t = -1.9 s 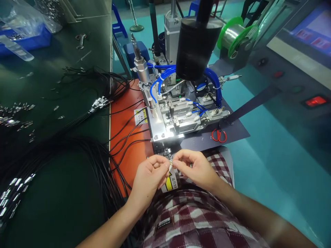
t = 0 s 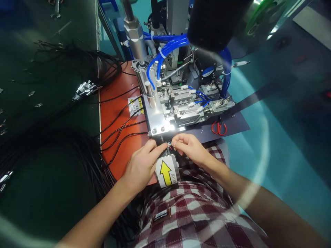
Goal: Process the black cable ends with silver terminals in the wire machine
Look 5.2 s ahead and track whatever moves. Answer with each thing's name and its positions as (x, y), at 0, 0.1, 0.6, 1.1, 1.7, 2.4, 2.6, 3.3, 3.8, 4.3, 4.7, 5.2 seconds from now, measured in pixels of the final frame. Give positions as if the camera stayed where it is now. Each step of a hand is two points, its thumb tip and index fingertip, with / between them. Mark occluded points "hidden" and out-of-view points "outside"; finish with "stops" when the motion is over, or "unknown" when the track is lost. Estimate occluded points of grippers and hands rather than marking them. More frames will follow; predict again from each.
black cable with stripped wire ends: (168, 145) (168, 146) (168, 146) (168, 146) (167, 146) (167, 145) (167, 145) (167, 146) (166, 145) (166, 145) (166, 145) (157, 148)
left hand: (159, 153)/(167, 145) (160, 153)/(167, 144) (159, 153)/(167, 145) (158, 153)/(166, 144) (159, 153)/(165, 148) (158, 153)/(165, 147) (159, 152)/(165, 147) (159, 152)/(165, 147) (158, 153)/(164, 147) (156, 157)/(166, 147) (159, 156)/(168, 146) (154, 168)/(155, 149)

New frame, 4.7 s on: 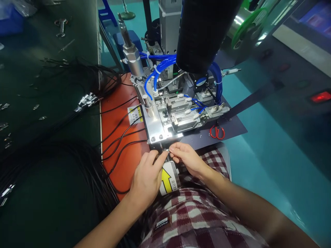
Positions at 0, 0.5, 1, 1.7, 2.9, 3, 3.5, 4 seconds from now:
black cable with stripped wire ends: (166, 152) (156, 154) (145, 157) (128, 148) stops
black cable with stripped wire ends: hidden hidden hidden hidden (174, 178) (171, 176) (171, 165) (174, 165)
left hand: (159, 163)/(167, 153) (154, 176)/(155, 156) (145, 179)/(142, 161) (140, 157)/(139, 143) (163, 181)/(168, 171) (157, 182)/(162, 171) (167, 172)/(170, 168) (173, 166)/(175, 169)
right hand: (168, 147)/(171, 153) (168, 149)/(171, 154) (168, 150)/(171, 153) (192, 155)/(188, 160) (203, 159)/(183, 174) (192, 172)/(186, 173) (183, 156)/(179, 160) (178, 159)/(177, 163)

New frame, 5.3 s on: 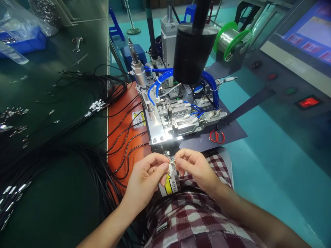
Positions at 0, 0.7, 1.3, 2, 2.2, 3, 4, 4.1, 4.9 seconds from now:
black cable with stripped wire ends: (171, 162) (171, 167) (171, 166) (171, 165) (170, 164) (171, 164) (171, 165) (171, 166) (166, 154)
left hand: (171, 163)/(170, 165) (171, 162)/(169, 172) (172, 166)/(170, 170) (173, 165)/(169, 168) (172, 163)/(169, 167) (171, 163)/(168, 166) (172, 165)/(170, 170) (172, 166)/(170, 170) (159, 160)/(167, 155)
right hand: (174, 160)/(176, 163) (172, 172)/(174, 175) (171, 170)/(172, 174) (172, 165)/(174, 168) (171, 165)/(173, 167) (170, 165)/(173, 167) (173, 164)/(173, 168) (174, 165)/(175, 169) (172, 152)/(174, 156)

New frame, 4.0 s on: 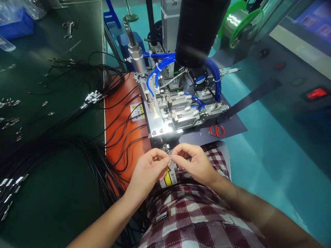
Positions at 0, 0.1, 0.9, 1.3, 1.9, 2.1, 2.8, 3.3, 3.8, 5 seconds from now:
black cable with stripped wire ends: (170, 158) (171, 158) (166, 147) stops
left hand: (172, 157)/(169, 162) (172, 158)/(169, 163) (158, 152)/(166, 148) (158, 153)/(166, 147) (159, 152)/(166, 147) (159, 153)/(166, 147) (159, 153)/(166, 147) (159, 154)/(165, 148) (158, 154)/(165, 148) (161, 153)/(166, 148)
right hand: (173, 157)/(173, 161) (173, 157)/(175, 162) (171, 145)/(173, 149) stops

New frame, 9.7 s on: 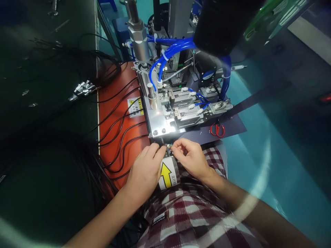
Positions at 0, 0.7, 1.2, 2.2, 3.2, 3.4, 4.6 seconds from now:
black cable with stripped wire ends: (168, 147) (170, 146) (170, 146) (147, 157) hidden hidden (125, 151)
black cable with stripped wire ends: hidden hidden hidden hidden (123, 193) (139, 180) (164, 170)
left hand: (161, 158)/(166, 150) (161, 157)/(168, 148) (160, 156)/(168, 148) (142, 181)/(136, 162) (117, 188)/(131, 178) (120, 177)/(127, 172) (161, 177)/(168, 174)
right hand: (174, 147)/(174, 152) (173, 141)/(173, 149) (170, 143)/(174, 149) (169, 142)/(173, 149) (201, 181)/(200, 188) (183, 193)/(171, 189) (172, 164)/(173, 172)

